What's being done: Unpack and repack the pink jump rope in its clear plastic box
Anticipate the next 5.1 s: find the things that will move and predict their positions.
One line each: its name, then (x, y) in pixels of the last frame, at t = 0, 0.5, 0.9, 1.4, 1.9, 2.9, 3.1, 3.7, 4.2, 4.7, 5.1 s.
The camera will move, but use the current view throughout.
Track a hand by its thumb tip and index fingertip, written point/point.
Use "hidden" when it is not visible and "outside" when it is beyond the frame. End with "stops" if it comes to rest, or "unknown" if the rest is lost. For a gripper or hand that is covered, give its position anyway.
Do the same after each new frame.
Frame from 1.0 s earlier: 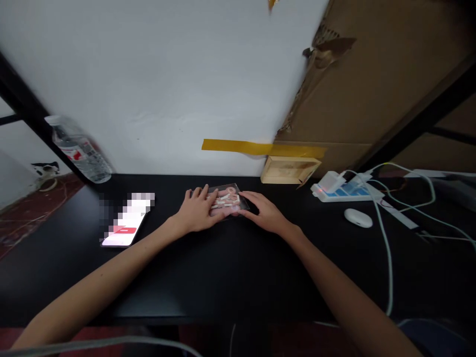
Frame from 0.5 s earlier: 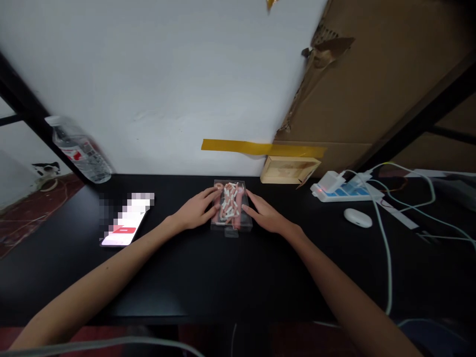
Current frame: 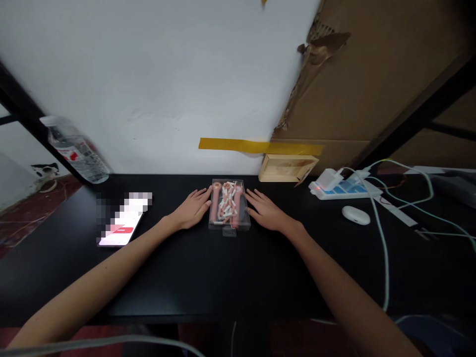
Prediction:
left hand: (210, 202)/(214, 188) (211, 209)/(212, 193) (211, 209)/(213, 192) (211, 208)/(213, 194) (211, 206)/(214, 194) (217, 216)/(214, 194) (217, 216)/(215, 194) (217, 216)/(214, 193) (214, 212)/(214, 193) (211, 203)/(213, 194) (211, 204)/(215, 193)

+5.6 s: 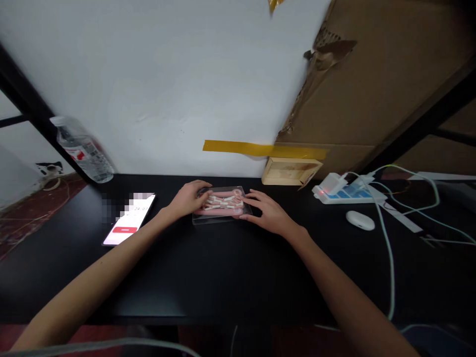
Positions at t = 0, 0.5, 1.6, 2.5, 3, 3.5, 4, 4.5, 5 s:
pink beaded jump rope: (222, 202) (223, 207) (222, 206) (224, 208) (228, 208) (241, 208) (241, 209) (244, 209) (255, 209)
left hand: (211, 192)/(213, 187) (222, 219)/(224, 193) (223, 225)/(225, 193) stops
right hand: (240, 217)/(239, 199) (247, 213)/(244, 194) (251, 217)/(246, 200) (241, 209)/(236, 207) (248, 210)/(245, 211) (267, 214)/(260, 188) (257, 224)/(246, 200) (257, 221)/(246, 201) (270, 221)/(261, 201)

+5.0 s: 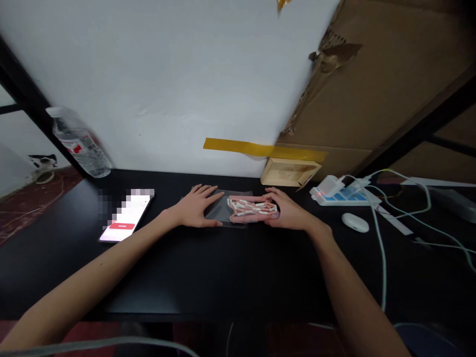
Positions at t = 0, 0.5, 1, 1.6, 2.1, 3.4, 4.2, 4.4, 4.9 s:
clear plastic box: (225, 207) (224, 204) (216, 184) (225, 181) stops
pink beaded jump rope: (253, 208) (249, 206) (266, 205) (233, 213) (232, 212) (227, 209) (226, 211) stops
left hand: (221, 226)/(224, 193) (220, 221)/(221, 191) (201, 191)/(201, 179) (221, 206)/(225, 194) (225, 224)/(224, 199) (232, 214)/(241, 218) (227, 207)/(244, 213) (227, 205)/(246, 215) (228, 207)/(248, 218)
right hand: (268, 221)/(259, 200) (250, 219)/(245, 198) (269, 219)/(263, 199) (236, 232)/(233, 198) (238, 226)/(234, 201) (228, 180)/(212, 178) (228, 179)/(213, 181) (228, 179)/(213, 182) (239, 172)/(208, 187)

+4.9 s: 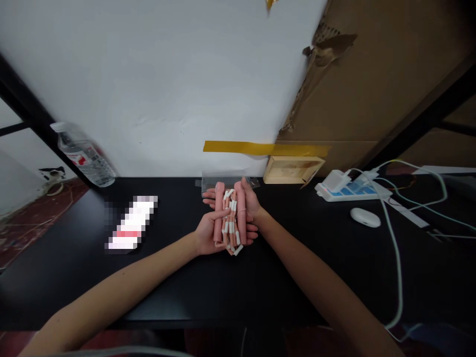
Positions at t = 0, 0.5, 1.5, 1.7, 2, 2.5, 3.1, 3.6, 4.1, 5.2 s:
clear plastic box: (227, 182) (227, 182) (227, 182) (227, 182) (227, 182) (227, 182) (227, 182) (227, 182) (222, 190) (220, 200)
pink beaded jump rope: (231, 216) (231, 215) (230, 216) (223, 205) (228, 194) (235, 219) (242, 221) (236, 220) (258, 214) (262, 210)
left hand: (231, 210)/(252, 219) (230, 208)/(253, 217) (230, 209)/(251, 218) (228, 202)/(238, 210) (225, 210)/(225, 202) (239, 234)/(238, 210) (243, 223)/(241, 203) (221, 201)/(224, 190) (217, 199)/(214, 182) (215, 211)/(215, 186)

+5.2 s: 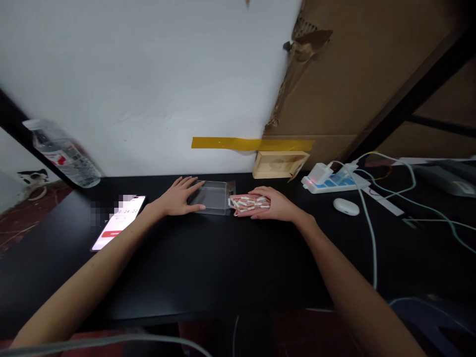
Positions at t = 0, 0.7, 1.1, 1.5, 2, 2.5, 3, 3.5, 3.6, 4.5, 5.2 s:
clear plastic box: (209, 196) (216, 203) (217, 200) (217, 202) (223, 201) (222, 202) stops
pink beaded jump rope: (251, 204) (244, 202) (246, 200) (241, 202) (242, 203) (238, 202) (240, 202) (234, 202) (231, 203) (229, 204) (225, 205)
left hand: (204, 207)/(205, 182) (210, 215)/(212, 188) (214, 212)/(212, 187) (216, 213)/(214, 187) (219, 214)/(215, 188) (220, 214)/(214, 188) (219, 214)/(214, 188) (219, 215)/(215, 189) stops
right hand: (253, 218)/(247, 195) (246, 212)/(243, 192) (248, 207)/(245, 192) (246, 201)/(241, 190) (257, 214)/(252, 186) (251, 213)/(245, 189) (268, 213)/(260, 185) (254, 219)/(247, 189) (251, 220)/(243, 189) (251, 217)/(244, 193) (246, 218)/(239, 195)

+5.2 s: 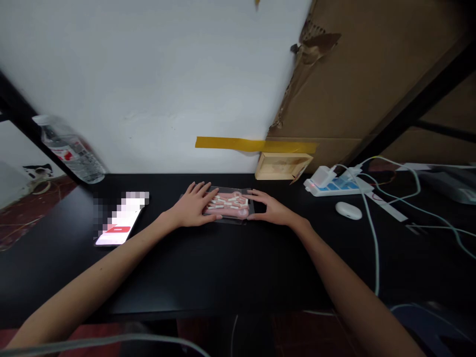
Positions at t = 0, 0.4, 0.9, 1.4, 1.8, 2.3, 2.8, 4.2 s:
clear plastic box: (222, 204) (221, 205) (228, 210) (222, 206) (218, 200) (216, 200) stops
pink beaded jump rope: (227, 205) (226, 206) (230, 210) (225, 207) (220, 201) stops
right hand: (247, 219)/(241, 195) (246, 221)/(239, 197) (247, 222)/(241, 201) (246, 215)/(241, 198) (253, 199)/(248, 190) (244, 212)/(238, 199) (245, 210)/(242, 193) (237, 209)/(232, 191)

